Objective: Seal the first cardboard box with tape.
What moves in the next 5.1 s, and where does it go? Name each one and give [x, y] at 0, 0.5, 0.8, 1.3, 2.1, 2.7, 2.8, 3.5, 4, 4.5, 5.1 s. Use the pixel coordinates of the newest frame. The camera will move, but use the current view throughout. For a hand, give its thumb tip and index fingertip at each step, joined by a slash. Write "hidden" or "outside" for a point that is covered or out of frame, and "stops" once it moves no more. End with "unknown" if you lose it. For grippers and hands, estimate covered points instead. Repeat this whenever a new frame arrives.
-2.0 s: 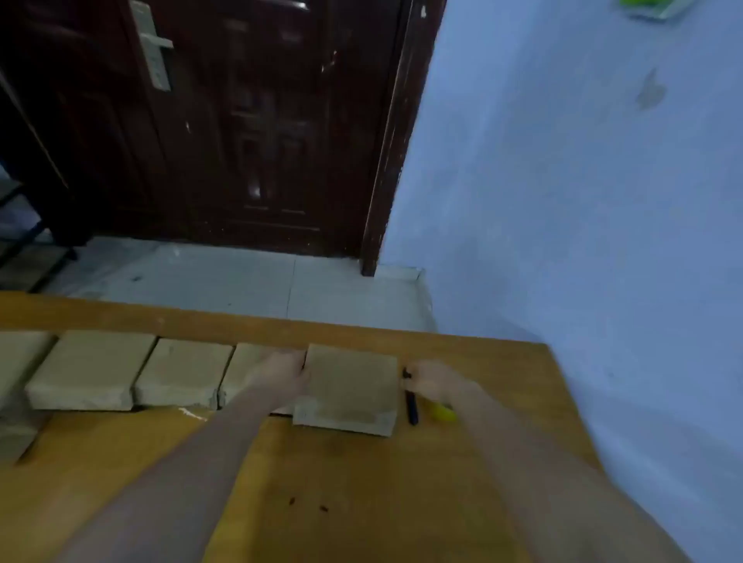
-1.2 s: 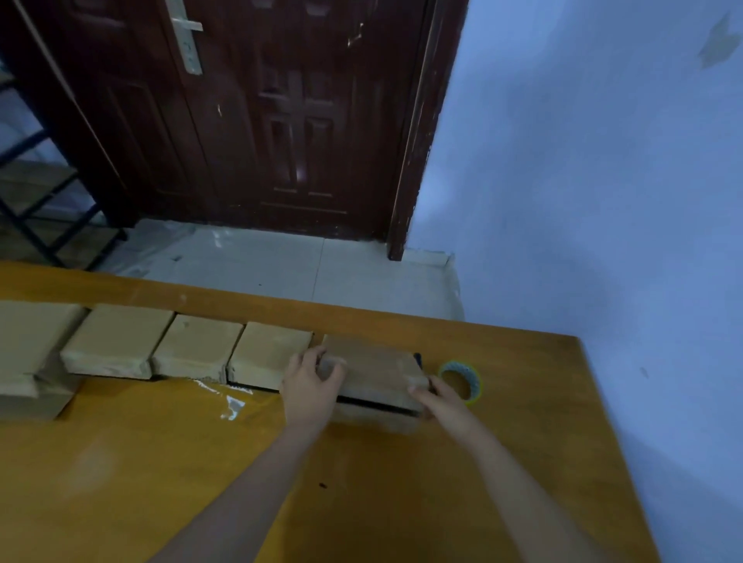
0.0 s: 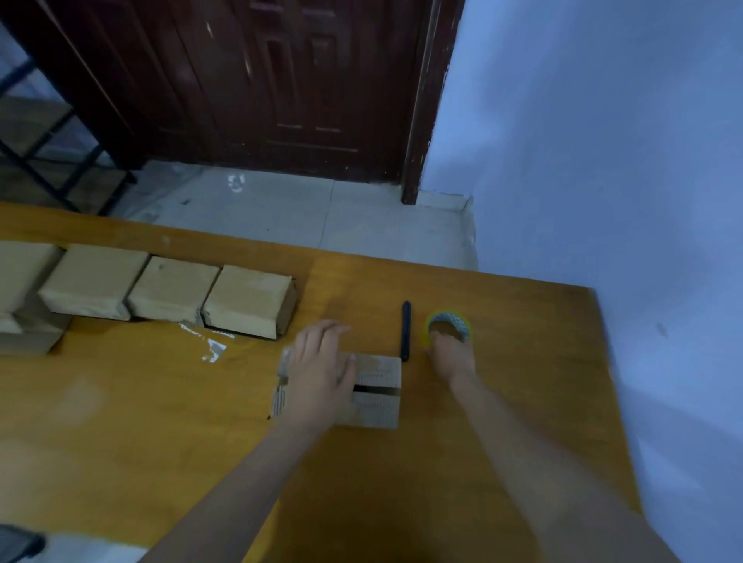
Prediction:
small brown cardboard box: [340, 389] [334, 385] [334, 385] [334, 385] [334, 385] [334, 385] [334, 385] [334, 385] [331, 379] [311, 378] [330, 370]
yellow tape roll: [447, 330] [465, 377] [454, 368] [388, 352] [459, 391] [420, 386] [420, 386] [416, 381] [413, 386] [390, 430] [396, 457]
left hand: [351, 353]/[347, 331] [448, 352]/[440, 315] [431, 346]/[431, 317] [318, 299]/[326, 310] [277, 355]/[288, 357] [266, 351]/[272, 367] [263, 350]/[271, 357] [258, 360]/[267, 367] [283, 367]/[287, 388] [338, 371]/[327, 345] [366, 382]/[360, 380]
right hand: [438, 346]/[434, 337] [458, 343]/[455, 360] [425, 331]/[449, 356] [394, 352]/[389, 335] [421, 381]/[451, 381] [409, 370]/[408, 365] [404, 370]/[404, 375] [396, 369]/[408, 380] [398, 374]/[407, 381] [380, 422]/[375, 419] [384, 423]/[396, 436]

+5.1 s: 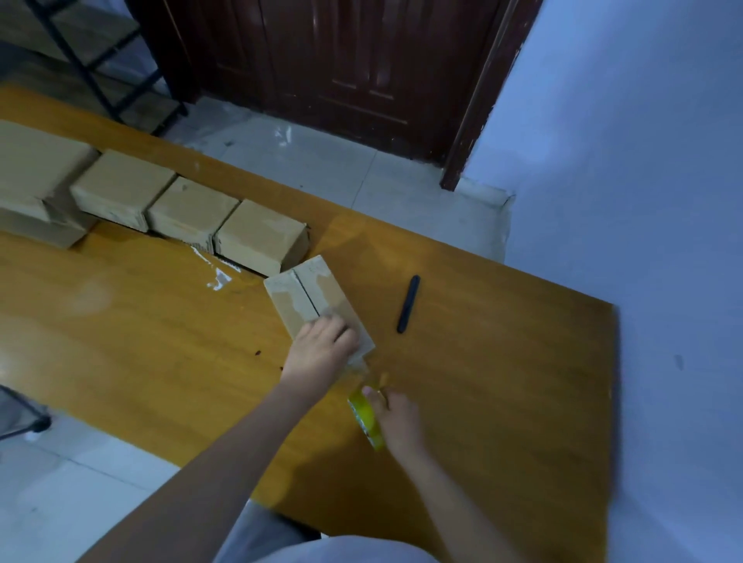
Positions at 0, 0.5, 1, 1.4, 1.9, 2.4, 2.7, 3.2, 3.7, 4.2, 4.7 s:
small brown cardboard box: [318, 313] [319, 314] [317, 314] [318, 315] [318, 315] [317, 315] [319, 314] [317, 310] [299, 339] [285, 374] [285, 374]
yellow tape roll: [368, 418] [378, 417] [377, 416] [378, 418] [379, 417] [380, 418] [378, 420] [370, 444] [393, 442] [386, 406] [382, 396]
black pen-shaped cutter: [407, 304] [407, 304] [427, 319] [406, 387] [429, 362] [446, 371] stops
left hand: [354, 338]/[349, 335] [372, 395]/[348, 334] [371, 392]/[346, 332] [372, 392]/[346, 333] [373, 392]/[345, 333] [374, 390]/[345, 331] [371, 382]/[349, 328] [353, 354]/[349, 329] [364, 394]/[359, 325] [394, 355]/[373, 359] [372, 292]/[363, 305]
right hand: [363, 382]/[373, 400] [410, 320]/[412, 329] [426, 335]/[428, 335] [424, 393]/[413, 387] [433, 368]/[434, 362] [378, 385]/[374, 379] [364, 392]/[365, 391] [360, 416]/[365, 416] [402, 408]/[401, 408] [393, 359]/[391, 354] [371, 378]/[384, 398]

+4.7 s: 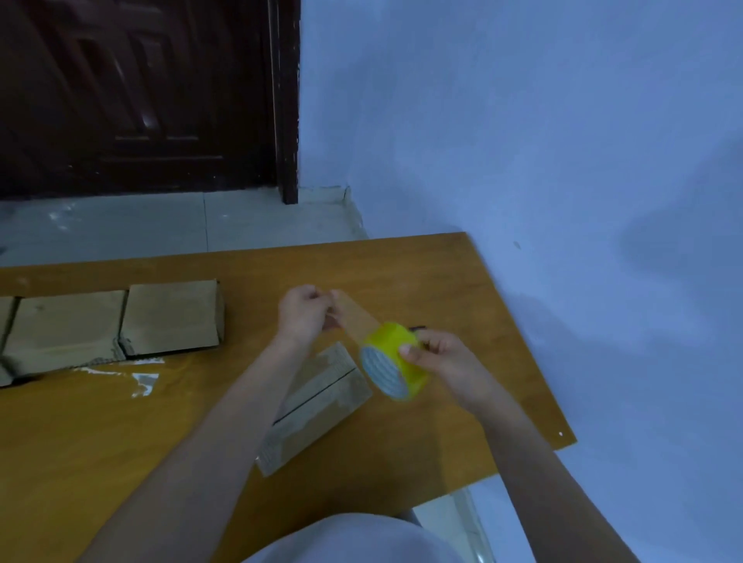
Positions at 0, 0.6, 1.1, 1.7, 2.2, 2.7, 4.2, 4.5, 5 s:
small brown cardboard box: [313, 406] [313, 406] [313, 406] [309, 405] [289, 358] [294, 351] stops
yellow tape roll: [394, 361] [396, 420] [387, 421] [383, 427] [362, 395] [350, 426] stops
black pen-shaped cutter: [416, 329] [416, 329] [416, 329] [416, 329] [416, 329] [416, 329] [409, 385] [397, 387] [411, 403]
left hand: [332, 297]/[333, 309] [324, 323]/[315, 343] [319, 321]/[315, 339] [321, 349]/[316, 361] [337, 360]/[329, 349] [360, 379]/[332, 327] [356, 397]/[328, 335] [357, 395]/[328, 337] [347, 370]/[328, 338]
right hand: [389, 346]/[397, 360] [374, 390]/[396, 408] [367, 394]/[383, 410] [366, 400]/[371, 415] [360, 371]/[355, 385] [355, 396]/[348, 413] [417, 400]/[420, 392] [377, 383]/[386, 375] [347, 406]/[344, 406]

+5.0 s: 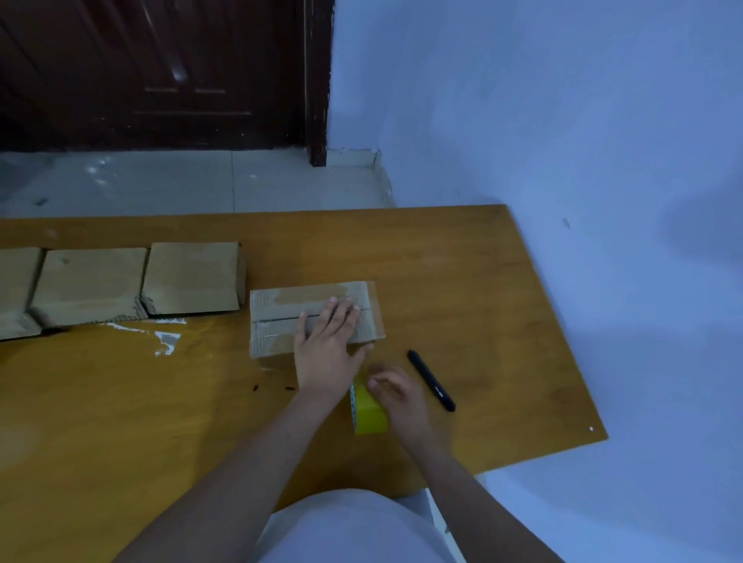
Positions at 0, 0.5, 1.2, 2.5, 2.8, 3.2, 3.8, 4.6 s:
small brown cardboard box: [312, 320] [311, 328] [308, 325] [303, 318] [303, 319] [302, 315] [299, 315] [355, 336]
yellow tape roll: [369, 405] [416, 373] [419, 380] [404, 389] [410, 392] [410, 397] [405, 395] [424, 355]
left hand: [368, 346]/[350, 311] [364, 357]/[348, 318] [372, 289]/[359, 288] [351, 364]/[353, 355] [368, 337]/[378, 303] [381, 322]/[364, 309] [373, 330]/[353, 319] [342, 390]/[354, 331]
right hand: [366, 383]/[363, 384] [425, 355]/[422, 353] [420, 360]/[422, 360] [406, 365]/[406, 366] [415, 369]/[413, 369] [414, 372]/[416, 370] [408, 371]/[408, 370] [434, 330]/[431, 329]

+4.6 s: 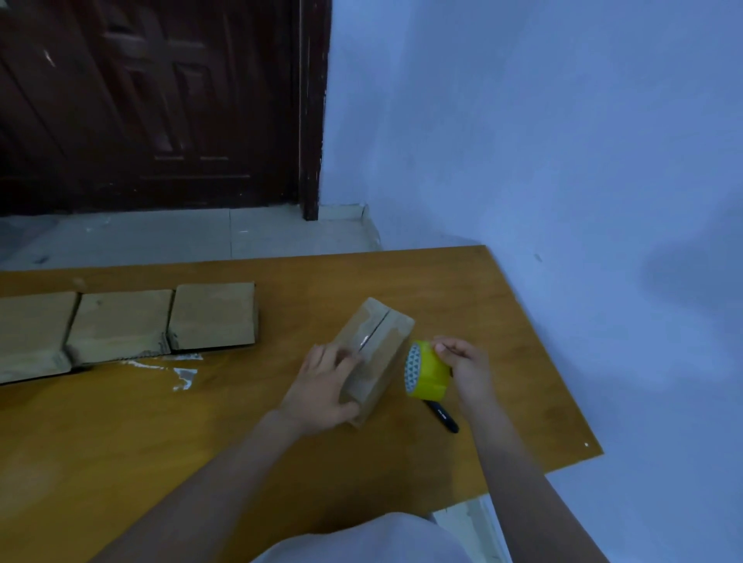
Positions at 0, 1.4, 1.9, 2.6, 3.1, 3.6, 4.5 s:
small brown cardboard box: [366, 358] [351, 368] [351, 368] [351, 368] [350, 363] [348, 362] [337, 345]
yellow tape roll: [427, 371] [447, 323] [422, 417] [415, 409] [412, 412] [410, 412] [380, 420]
left hand: [357, 405]/[364, 354] [413, 292]/[423, 303] [394, 305]/[393, 319] [391, 307]/[384, 322] [391, 320]/[377, 335] [374, 311]/[369, 315] [396, 381]/[379, 325]
right hand: [435, 349]/[432, 348] [462, 316]/[447, 322] [415, 383]/[426, 415] [409, 382]/[413, 402] [404, 393]/[400, 408] [406, 389]/[399, 392] [391, 393]/[382, 403]

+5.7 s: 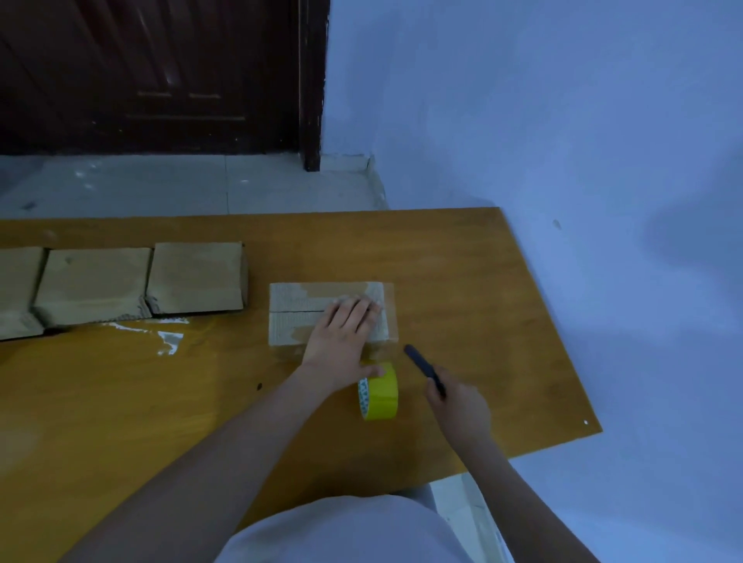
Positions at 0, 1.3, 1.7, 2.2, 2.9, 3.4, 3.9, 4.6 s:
small brown cardboard box: [329, 316] [327, 311] [321, 317] [314, 318] stops
yellow tape roll: [377, 391] [384, 397] [420, 399] [412, 396] [414, 396] [412, 397] stops
black pen-shaped cutter: [426, 370] [449, 364] stops
left hand: [390, 362]/[377, 293] [383, 338]/[370, 304] [378, 349]/[367, 319] [387, 308]/[374, 284] [398, 314]/[379, 315] [386, 288]/[396, 287] [395, 319]/[373, 319] [361, 372]/[361, 360]
right hand: [433, 379]/[432, 372] [385, 386]/[386, 383] [424, 383]/[426, 383] [416, 380]/[419, 381] stops

